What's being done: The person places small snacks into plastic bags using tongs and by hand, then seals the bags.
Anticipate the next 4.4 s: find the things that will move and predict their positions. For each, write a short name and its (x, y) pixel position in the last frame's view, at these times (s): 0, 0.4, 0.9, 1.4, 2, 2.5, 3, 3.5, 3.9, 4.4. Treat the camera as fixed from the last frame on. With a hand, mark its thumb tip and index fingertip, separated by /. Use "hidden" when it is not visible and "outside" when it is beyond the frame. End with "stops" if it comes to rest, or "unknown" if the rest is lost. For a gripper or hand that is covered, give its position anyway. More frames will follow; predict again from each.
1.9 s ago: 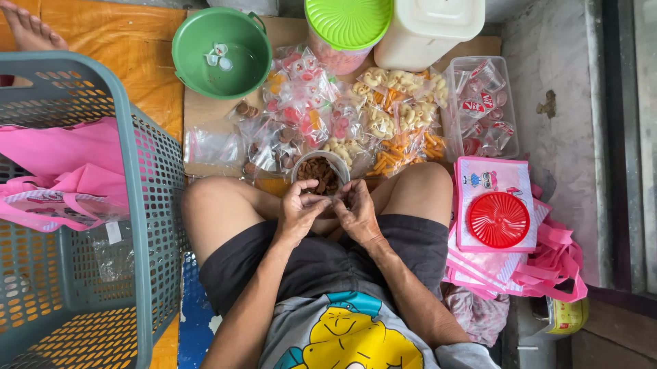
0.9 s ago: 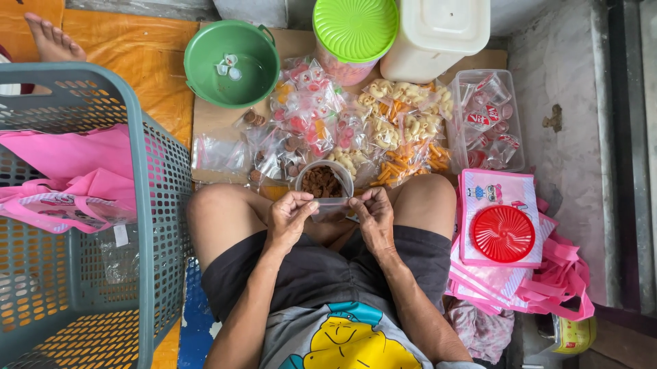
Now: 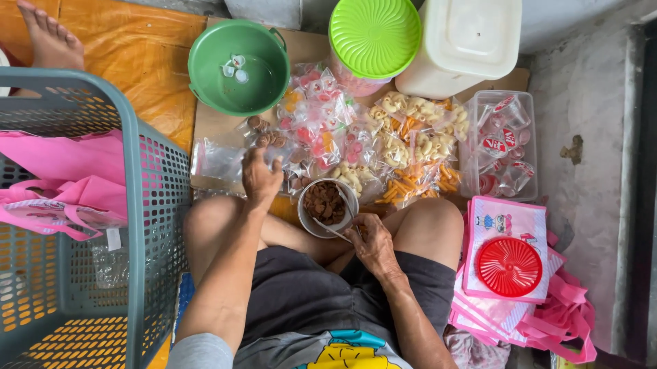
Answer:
metal tongs: (341, 221) (339, 223) (340, 218) (344, 213) (349, 207) stops
small clear zip bag: hidden (211, 155) (260, 161) (305, 203) (359, 228) (356, 225) (354, 226) (343, 229) (328, 225) (317, 225)
empty clear zip bag: hidden hidden hidden hidden hidden hidden (251, 162) (219, 157) stops
left hand: (277, 158)/(268, 152) (252, 155)/(229, 146) (239, 160)/(245, 163) (305, 200)/(295, 193) (284, 205)/(282, 202) (288, 204)/(285, 204) (271, 185)/(266, 175) (313, 209)/(286, 177) (317, 226)/(321, 231) (333, 247)/(325, 235)
right hand: (345, 231)/(354, 224) (343, 230)/(351, 222) (353, 214)/(354, 209) (340, 230)/(347, 215) (375, 216)/(373, 231) (372, 215)/(371, 227) (370, 215)/(368, 227) (357, 216)/(357, 228) (336, 239)/(340, 226) (338, 236)/(343, 229)

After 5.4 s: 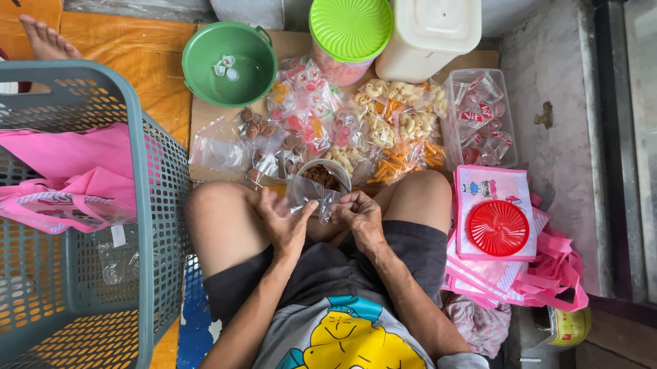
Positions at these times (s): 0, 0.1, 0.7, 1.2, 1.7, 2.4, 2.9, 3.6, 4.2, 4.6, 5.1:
small clear zip bag: (312, 197) (315, 201) (321, 218) (320, 215) (323, 207) (322, 209) (316, 207) (292, 207) (284, 203) (285, 204) (279, 203)
left hand: (317, 201)/(264, 189) (316, 205)/(271, 183) (327, 215)/(319, 203) (317, 218)/(312, 207) (313, 215)/(311, 208) (315, 210)/(312, 201) (300, 196)/(311, 202) (297, 191)/(300, 188) (290, 183)/(288, 190) (292, 184)/(290, 190) (283, 183)/(285, 190)
right hand: (332, 208)/(340, 201) (332, 210)/(341, 202) (323, 221)/(328, 211) (323, 220)/(325, 214) (330, 218)/(332, 214) (333, 209)/(328, 203) (325, 209)/(326, 202) (306, 217)/(310, 216) (345, 211)/(347, 195) (344, 218)/(344, 198) (354, 207)/(353, 191)

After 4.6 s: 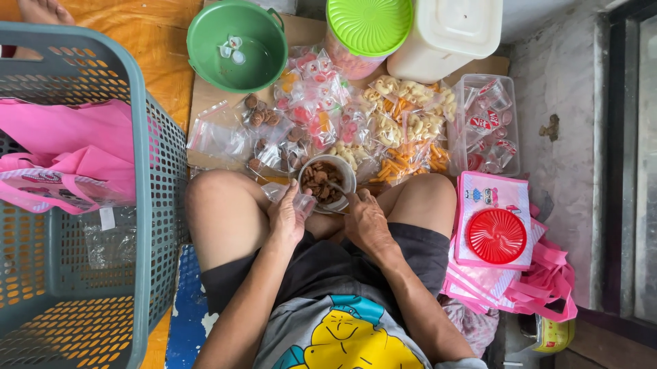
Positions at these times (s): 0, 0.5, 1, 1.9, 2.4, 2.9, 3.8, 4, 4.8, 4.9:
metal tongs: (343, 195) (346, 190) (348, 189) (359, 209) (345, 190) (344, 194) (331, 173) (326, 174) (332, 175) (334, 176)
left hand: (298, 179)/(293, 184) (288, 177)/(288, 184) (280, 174)/(286, 178) stops
right hand: (346, 217)/(347, 197) (358, 207)/(358, 190) (360, 201)/(359, 189) (376, 224)/(380, 204) (359, 206)/(359, 189) (357, 212)/(358, 199) (346, 168)/(347, 168) (338, 165)/(339, 166) (357, 183)/(356, 182) (358, 184)/(358, 182)

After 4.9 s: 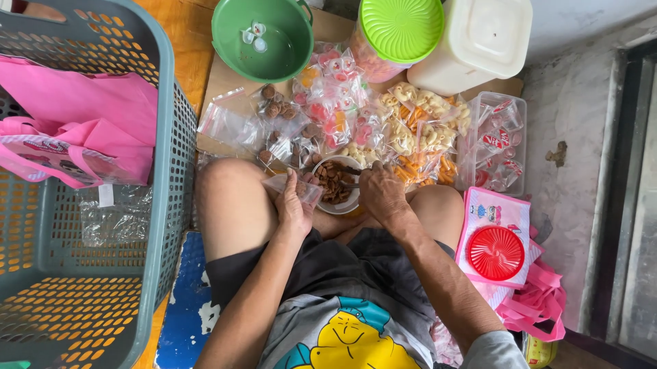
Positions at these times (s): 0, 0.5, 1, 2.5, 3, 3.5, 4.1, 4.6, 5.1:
metal tongs: (351, 178) (345, 180) (352, 181) (375, 221) (361, 217) (362, 201) (350, 188) (356, 190) (369, 212)
right hand: (369, 188)/(369, 186) (357, 183)/(365, 181) (365, 184)/(365, 188) (401, 240)/(401, 224) (388, 235)/(387, 220) (383, 215)/(377, 204) (360, 193)/(360, 196) (376, 196)/(370, 197) (401, 235)/(395, 219)

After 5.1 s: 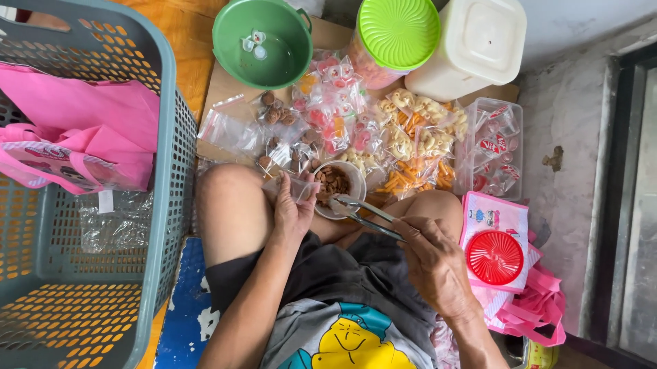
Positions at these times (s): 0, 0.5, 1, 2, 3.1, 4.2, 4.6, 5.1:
metal tongs: (370, 215) (374, 202) (350, 195) (369, 213) (366, 207) (353, 202) (370, 208) (362, 213)
small clear zip bag: (291, 188) (291, 189) (291, 188) (293, 188) (306, 181) (292, 184) (289, 186) (295, 188)
left hand: (282, 172)/(293, 172) (284, 169)/(300, 173) (282, 168)/(299, 171) (283, 171)/(296, 171) (315, 177)/(312, 159) (285, 166)/(296, 163) (281, 168)/(293, 165) (282, 168)/(307, 171)
right hand: (402, 238)/(396, 222) (397, 223)/(394, 205) (367, 206)/(359, 195) (397, 236)/(393, 220) (377, 227)/(384, 206) (369, 213)/(360, 206) (387, 224)/(384, 206) (404, 233)/(387, 220)

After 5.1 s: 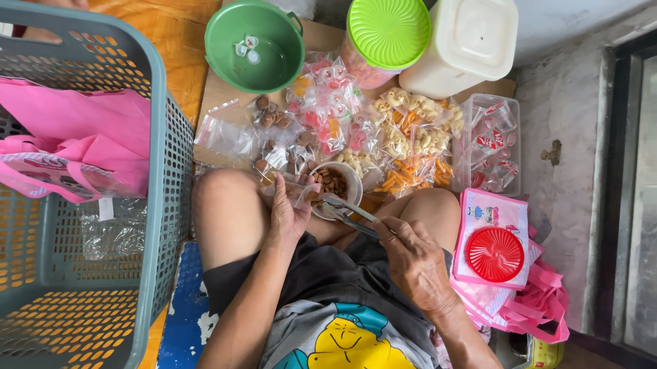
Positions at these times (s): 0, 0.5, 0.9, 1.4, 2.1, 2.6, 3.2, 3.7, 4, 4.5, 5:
small clear zip bag: (289, 192) (290, 190) (293, 193) (323, 195) (343, 206) (342, 209) (346, 217) (346, 217) (344, 217) (340, 221) (342, 197)
left hand: (276, 172)/(302, 175) (277, 173)/(295, 172) (280, 175)/(300, 173) (298, 187)/(320, 168) (337, 210)/(336, 209) (342, 214)/(333, 191) (343, 220)/(337, 193) (337, 219)/(331, 195) (332, 217)/(327, 198) (330, 214)/(325, 205) (333, 185)/(331, 177)
right hand: (394, 234)/(377, 221) (391, 228)/(387, 208) (355, 220)/(364, 199) (341, 209)/(340, 214) (358, 210)/(362, 203) (356, 213)/(362, 206) (349, 219)/(361, 212) (355, 219)/(368, 215) (358, 219)/(369, 211) (350, 221)/(358, 216) (358, 211)/(374, 209)

